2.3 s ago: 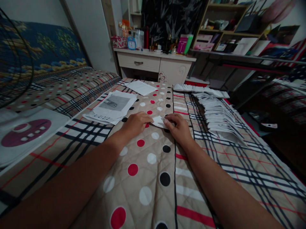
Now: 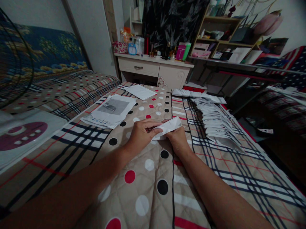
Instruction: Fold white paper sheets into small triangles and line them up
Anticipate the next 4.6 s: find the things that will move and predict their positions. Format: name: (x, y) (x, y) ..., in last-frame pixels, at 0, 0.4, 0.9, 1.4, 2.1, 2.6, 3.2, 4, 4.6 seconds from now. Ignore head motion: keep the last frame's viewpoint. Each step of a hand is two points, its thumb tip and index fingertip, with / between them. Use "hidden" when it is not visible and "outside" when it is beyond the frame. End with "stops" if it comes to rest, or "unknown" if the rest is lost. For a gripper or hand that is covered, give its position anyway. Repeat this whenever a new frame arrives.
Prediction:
folded white paper: (166, 128) (166, 129) (163, 130) (163, 133) (160, 135) (159, 138) (156, 140) (158, 124) (157, 126)
left hand: (162, 129)/(164, 124) (162, 129)/(162, 124) (160, 128)/(161, 125) (162, 129)/(162, 135) (160, 128)/(159, 133) (160, 131)/(158, 137) (158, 131)/(159, 131) (151, 120)/(149, 121) (153, 123)/(151, 114)
right hand: (160, 130)/(163, 124) (160, 128)/(163, 125) (163, 128)/(166, 125) (163, 128)/(166, 124) (172, 119)/(168, 117) (162, 127)/(167, 123) (160, 129)/(162, 128) (172, 120)/(173, 121) (169, 122)/(171, 123)

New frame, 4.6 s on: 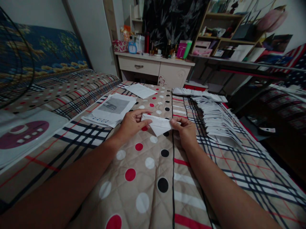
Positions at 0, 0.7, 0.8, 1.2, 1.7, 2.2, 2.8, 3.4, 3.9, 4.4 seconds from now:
left hand: (153, 121)/(152, 113) (153, 123)/(153, 112) (151, 119)/(151, 112) (154, 128)/(154, 112) (151, 121)/(152, 110) (150, 124)/(152, 108) (145, 121)/(150, 117) (155, 127)/(154, 121) (153, 123)/(154, 124) (155, 121)/(150, 129)
right hand: (170, 120)/(171, 121) (170, 120)/(172, 121) (169, 121)/(171, 122) (170, 120)/(172, 122) (167, 122)/(169, 124) (168, 122)/(170, 124) (165, 124)/(166, 125) (159, 125)/(159, 126) (159, 125)/(160, 128) (160, 125)/(161, 131)

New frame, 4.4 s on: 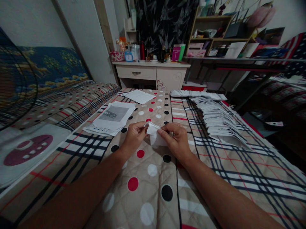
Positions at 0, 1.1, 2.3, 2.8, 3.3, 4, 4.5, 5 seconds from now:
folded white paper: (154, 134) (155, 140) (145, 129) (148, 128) (155, 135) (153, 142) (156, 134) (158, 126)
left hand: (154, 127)/(150, 134) (153, 126)/(157, 129) (138, 116)/(134, 122) (141, 116)/(138, 121) (152, 129)/(151, 128) (157, 135)/(157, 136) (146, 127)/(149, 129) (140, 125)/(147, 127)
right hand: (159, 130)/(161, 136) (159, 129)/(162, 137) (159, 129)/(159, 130) (164, 126)/(165, 129) (167, 126)/(168, 131) (157, 133)/(158, 137) (168, 128)/(164, 128) (173, 124)/(173, 130)

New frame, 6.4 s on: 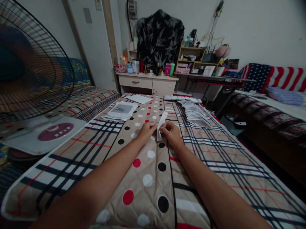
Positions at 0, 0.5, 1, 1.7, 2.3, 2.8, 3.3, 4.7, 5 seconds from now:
folded white paper: (162, 125) (162, 129) (159, 128) (162, 127) (164, 128) (158, 124) (157, 127) (161, 123) (157, 129)
left hand: (161, 124)/(161, 128) (164, 127)/(163, 125) (161, 130)/(161, 121) (155, 125)/(160, 118) (152, 130)/(163, 129) (157, 126)/(156, 127) (160, 129)/(155, 120) (157, 125)/(154, 124) (161, 128)/(157, 125)
right hand: (161, 128)/(162, 129) (160, 125)/(163, 129) (163, 127)/(164, 131) (168, 125)/(167, 122) (168, 125)/(166, 125) (166, 120)/(164, 129) (159, 126)/(160, 129) (168, 121)/(169, 128) (161, 125)/(165, 131)

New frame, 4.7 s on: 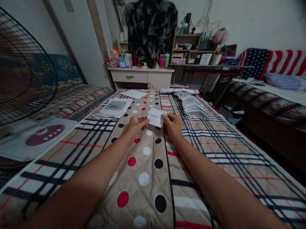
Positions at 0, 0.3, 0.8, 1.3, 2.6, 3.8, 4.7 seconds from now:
folded white paper: (156, 118) (152, 125) (152, 126) (155, 113) (153, 106) (157, 115) (156, 112)
left hand: (152, 119)/(149, 119) (157, 123)/(152, 120) (156, 117)/(152, 117) (157, 107)/(155, 108) (154, 103)/(157, 106) (159, 109)/(157, 112) (157, 110)/(157, 109)
right hand: (163, 114)/(165, 122) (157, 119)/(161, 126) (155, 117)/(157, 123) (158, 106)/(159, 109) (155, 113)/(153, 104) (156, 109)/(159, 111) (157, 108)/(158, 108)

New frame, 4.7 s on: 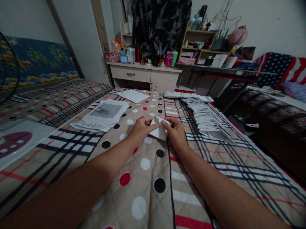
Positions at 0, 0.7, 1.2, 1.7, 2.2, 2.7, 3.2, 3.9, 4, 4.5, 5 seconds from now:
folded white paper: (159, 128) (158, 125) (159, 130) (158, 132) (159, 133) (159, 131) (156, 132) (154, 129) (154, 129) (152, 125) (153, 127)
left hand: (161, 126)/(160, 122) (155, 120)/(155, 121) (160, 123)/(157, 127) (164, 123)/(159, 126) (164, 125)/(159, 124) (158, 121)/(157, 124) (157, 118)/(154, 125) (149, 111)/(148, 125) (149, 110)/(149, 123) (155, 115)/(154, 122) (150, 112)/(156, 119)
right hand: (161, 122)/(162, 121) (161, 125)/(162, 117) (161, 121)/(161, 123) (161, 122)/(160, 125) (162, 118)/(157, 123) (158, 124)/(159, 121) (159, 122)/(160, 126) (160, 122)/(162, 129) (161, 121)/(163, 128) (163, 119)/(161, 117) (162, 121)/(163, 127)

